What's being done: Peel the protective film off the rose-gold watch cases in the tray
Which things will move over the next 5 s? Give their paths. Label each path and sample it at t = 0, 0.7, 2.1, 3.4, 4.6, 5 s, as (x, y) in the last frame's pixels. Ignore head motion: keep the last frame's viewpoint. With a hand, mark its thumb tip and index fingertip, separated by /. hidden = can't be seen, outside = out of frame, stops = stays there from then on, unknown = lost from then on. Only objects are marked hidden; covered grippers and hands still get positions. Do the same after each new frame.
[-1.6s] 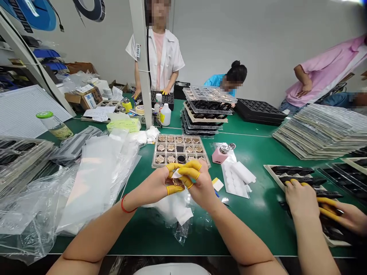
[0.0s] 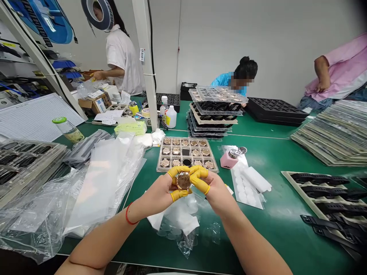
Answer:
rose-gold watch case: (183, 180) (183, 180) (161, 256) (167, 256) (167, 254) (176, 228)
clear plastic film sheet: (178, 215) (176, 215) outside outside outside outside
small white card with yellow edge: (229, 190) (229, 190) (225, 197) hidden (181, 228) (211, 218)
left hand: (191, 192)/(191, 172) (190, 191)/(191, 171) outside/(167, 238) outside/(168, 249) outside/(166, 252) (183, 256)/(180, 219)
right hand: (189, 179)/(190, 182) (190, 178)/(190, 181) (225, 202)/(226, 197) (174, 259)/(164, 261) (183, 233)/(177, 228) (189, 222)/(185, 206)

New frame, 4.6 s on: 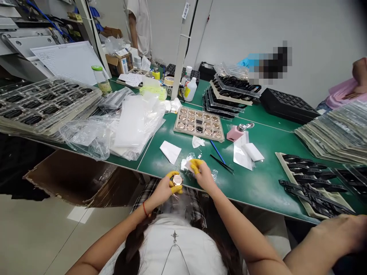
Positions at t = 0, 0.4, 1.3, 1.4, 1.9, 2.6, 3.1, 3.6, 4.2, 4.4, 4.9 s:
rose-gold watch case: (177, 180) (185, 167) (194, 138) (195, 135) (199, 122) stops
rose-gold watch case: (191, 120) (191, 120) (191, 120) (190, 120) (205, 125) (191, 138) (190, 140) (186, 128) (189, 133) (189, 135) (193, 139)
clear plastic film sheet: (179, 205) (186, 189) (185, 173) (184, 171) (184, 161) (190, 156) (188, 161) (189, 149) (187, 150) (186, 152) (184, 159)
small white card with yellow edge: (191, 165) (213, 165) (213, 165) (213, 165) (213, 165) (213, 165) (213, 165) (213, 165) (213, 165) (213, 165) hidden
left hand: (183, 188)/(179, 175) (197, 168)/(194, 155) (196, 154)/(203, 148) unknown
right hand: (193, 166)/(189, 164) (199, 159)/(198, 150) (191, 118)/(192, 119) (190, 119)/(192, 118) (205, 123)/(204, 120) (201, 138)/(200, 138) (192, 141)/(189, 142) (197, 142)/(196, 134) (201, 140)/(199, 141) (199, 143)/(200, 145) (199, 135)/(199, 140)

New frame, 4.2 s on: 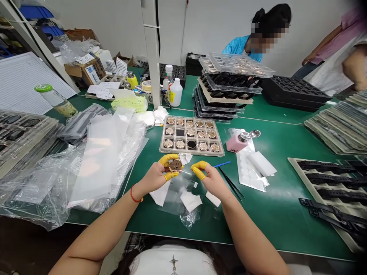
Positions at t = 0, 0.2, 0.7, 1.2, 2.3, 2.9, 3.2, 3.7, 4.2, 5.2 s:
rose-gold watch case: (175, 165) (176, 167) (181, 173) (181, 175) (167, 227) (165, 232) (165, 232) (167, 227) (187, 134) (180, 132)
clear plastic film sheet: (174, 196) (172, 198) (172, 210) (171, 211) outside outside outside (168, 274) (174, 223) (176, 219)
small white card with yellow edge: (213, 199) (213, 199) hidden hidden (213, 196) (172, 227) (174, 221) (207, 197) (211, 197) (211, 197)
left hand: (179, 173)/(179, 159) (181, 175)/(181, 160) (186, 182)/(185, 166) (186, 184)/(185, 167) (175, 247)/(171, 212) (171, 247)/(169, 221) (171, 245)/(169, 220) (172, 248)/(170, 216) (174, 203)/(172, 186) (172, 199)/(174, 189)
right hand: (194, 170)/(191, 170) (191, 175)/(192, 177) (188, 172)/(189, 176) (187, 172)/(187, 177) (214, 198)/(217, 195) (174, 235)/(168, 235) (176, 228)/(168, 227) (207, 199)/(206, 191) (184, 134)/(184, 132) (212, 131)/(212, 130)

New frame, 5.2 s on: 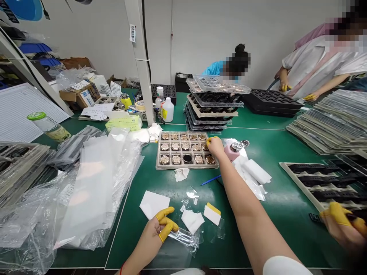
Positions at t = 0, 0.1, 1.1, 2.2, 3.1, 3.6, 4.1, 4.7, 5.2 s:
rose-gold watch case: (206, 147) (206, 147) (207, 147) (174, 251) (173, 239) (172, 234) (170, 233) (172, 238) (173, 239)
clear plastic film sheet: (178, 245) (178, 245) (179, 249) outside outside (177, 272) outside outside outside
small crumpled white wipe: (193, 221) (193, 221) (193, 221) (171, 255) (249, 161) (236, 145) hidden hidden (181, 225)
left hand: (173, 222)/(174, 209) (173, 222)/(174, 209) (173, 224)/(174, 209) (183, 272)/(180, 237) (183, 254)/(177, 223) (182, 247)/(173, 218) (184, 255)/(180, 225) (180, 256)/(177, 227) (180, 254)/(178, 228)
right hand: (206, 144)/(206, 143) (207, 144)/(207, 143) (206, 149)/(207, 145) (180, 260)/(173, 259) (246, 163)/(245, 160) (238, 146)/(238, 146) (171, 253)/(168, 249) (179, 245)/(174, 247) (179, 239)/(173, 239)

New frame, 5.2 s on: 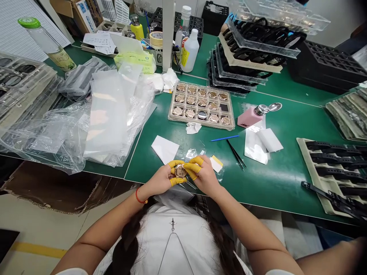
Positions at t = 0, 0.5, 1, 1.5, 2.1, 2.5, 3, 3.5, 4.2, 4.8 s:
rose-gold watch case: (181, 171) (176, 167) (172, 165) (177, 172) (178, 172) (172, 185) (172, 186) (172, 186) (203, 134) (225, 106)
clear plastic film sheet: (178, 196) (179, 189) (177, 188) (176, 194) (177, 195) (176, 214) (169, 218) (170, 220) (179, 188) (182, 180)
small crumpled white wipe: (186, 166) (192, 154) (197, 156) stops
small white card with yellow edge: (216, 163) (216, 163) (216, 163) (216, 163) (216, 163) (216, 165) (180, 183) (179, 191) (204, 170) (204, 170)
left hand: (186, 180)/(185, 165) (182, 176)/(180, 160) (178, 173)/(175, 157) (183, 182)/(180, 164) (184, 182)/(181, 165) (177, 193)/(176, 178) (177, 195)/(175, 179) (178, 195)/(175, 178) (185, 172)/(179, 152) (181, 165)/(182, 157)
right hand: (186, 172)/(181, 171) (192, 160)/(190, 156) (182, 178)/(183, 181) (181, 170)/(183, 174) (182, 171)/(184, 173) (216, 168)/(221, 163) (180, 185)/(175, 184) (185, 190)/(178, 192) (204, 133)/(203, 127) (225, 94)/(225, 93)

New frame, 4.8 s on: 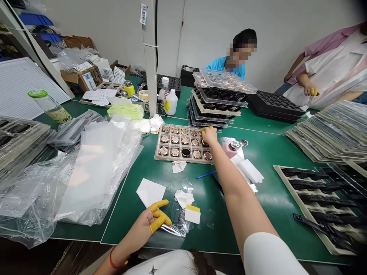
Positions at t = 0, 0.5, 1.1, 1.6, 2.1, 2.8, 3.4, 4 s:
rose-gold watch case: (204, 133) (205, 135) (159, 226) (139, 236) (148, 235) (157, 234) (158, 236) (146, 227)
clear plastic film sheet: (168, 235) (166, 238) (154, 271) (142, 273) outside (166, 271) outside (151, 267)
flat white wipe: (151, 192) (151, 192) (151, 192) (152, 195) (151, 251) (232, 147) (158, 237) (160, 223)
left hand: (165, 216)/(169, 202) (166, 216)/(169, 204) (160, 257)/(161, 214) (142, 254)/(139, 224) (153, 254)/(153, 225) (160, 248)/(159, 217) (164, 254)/(163, 221) (152, 246)/(148, 216)
right hand: (203, 133)/(204, 132) (202, 134)/(204, 133) (161, 220)/(158, 201) (159, 201)/(159, 203) (152, 241)/(144, 246) (234, 150)/(234, 147) (172, 236)/(158, 238) (167, 232)/(154, 226)

